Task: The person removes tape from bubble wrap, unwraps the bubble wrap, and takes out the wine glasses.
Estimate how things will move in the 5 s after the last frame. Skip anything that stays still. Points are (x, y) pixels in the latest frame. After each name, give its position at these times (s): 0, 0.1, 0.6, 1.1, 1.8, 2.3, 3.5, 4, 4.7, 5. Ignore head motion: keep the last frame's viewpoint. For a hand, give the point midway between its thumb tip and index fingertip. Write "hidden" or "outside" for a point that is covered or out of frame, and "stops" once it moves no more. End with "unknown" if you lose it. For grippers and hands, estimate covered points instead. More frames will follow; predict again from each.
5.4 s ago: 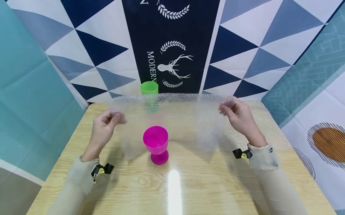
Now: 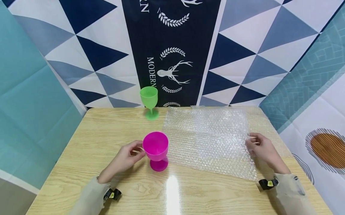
pink plastic wine glass: (156, 151) (156, 151) (156, 151) (157, 150) (158, 152) (156, 154) (129, 140) (127, 136) stops
left hand: (152, 149) (153, 149) (157, 151) (161, 155) (168, 157) (165, 157) (140, 146) (138, 142) (137, 140) (138, 139)
right hand: (253, 137) (255, 135) (243, 134) (229, 147) (228, 152) stops

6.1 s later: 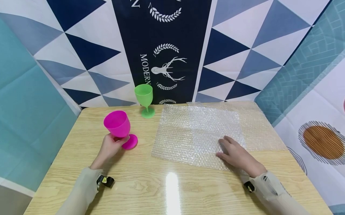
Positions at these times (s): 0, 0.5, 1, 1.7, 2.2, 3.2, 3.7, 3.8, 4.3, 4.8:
pink plastic wine glass: (120, 130) (119, 129) (119, 127) (119, 126) (123, 124) (127, 115) (126, 114) stops
left hand: (133, 136) (131, 136) (131, 134) (131, 132) (135, 129) (138, 121) (137, 120) (137, 119) stops

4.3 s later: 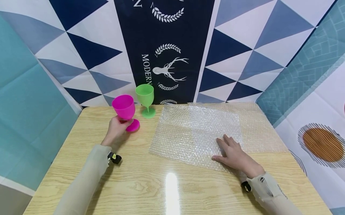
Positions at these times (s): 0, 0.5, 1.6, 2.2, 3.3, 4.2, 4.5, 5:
pink plastic wine glass: (126, 113) (125, 111) (124, 109) (127, 107) (129, 103) stops
left hand: (136, 119) (136, 118) (134, 116) (137, 114) (138, 111) (136, 110) (134, 113) (137, 122)

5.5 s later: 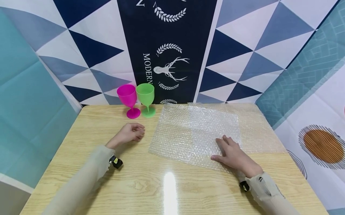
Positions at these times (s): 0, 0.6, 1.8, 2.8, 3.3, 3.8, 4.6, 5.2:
clear bubble wrap sheet: (197, 134) (197, 134) (199, 135) (200, 134) (201, 134) (205, 131) (220, 126) (227, 125)
left hand: (149, 131) (161, 137) (163, 139) (163, 139) (163, 140) (167, 137) (183, 137) (191, 138)

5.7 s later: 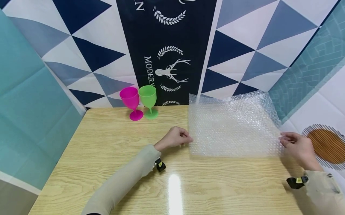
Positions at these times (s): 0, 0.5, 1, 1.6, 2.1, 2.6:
left hand: (197, 141) (200, 141) (202, 141) stops

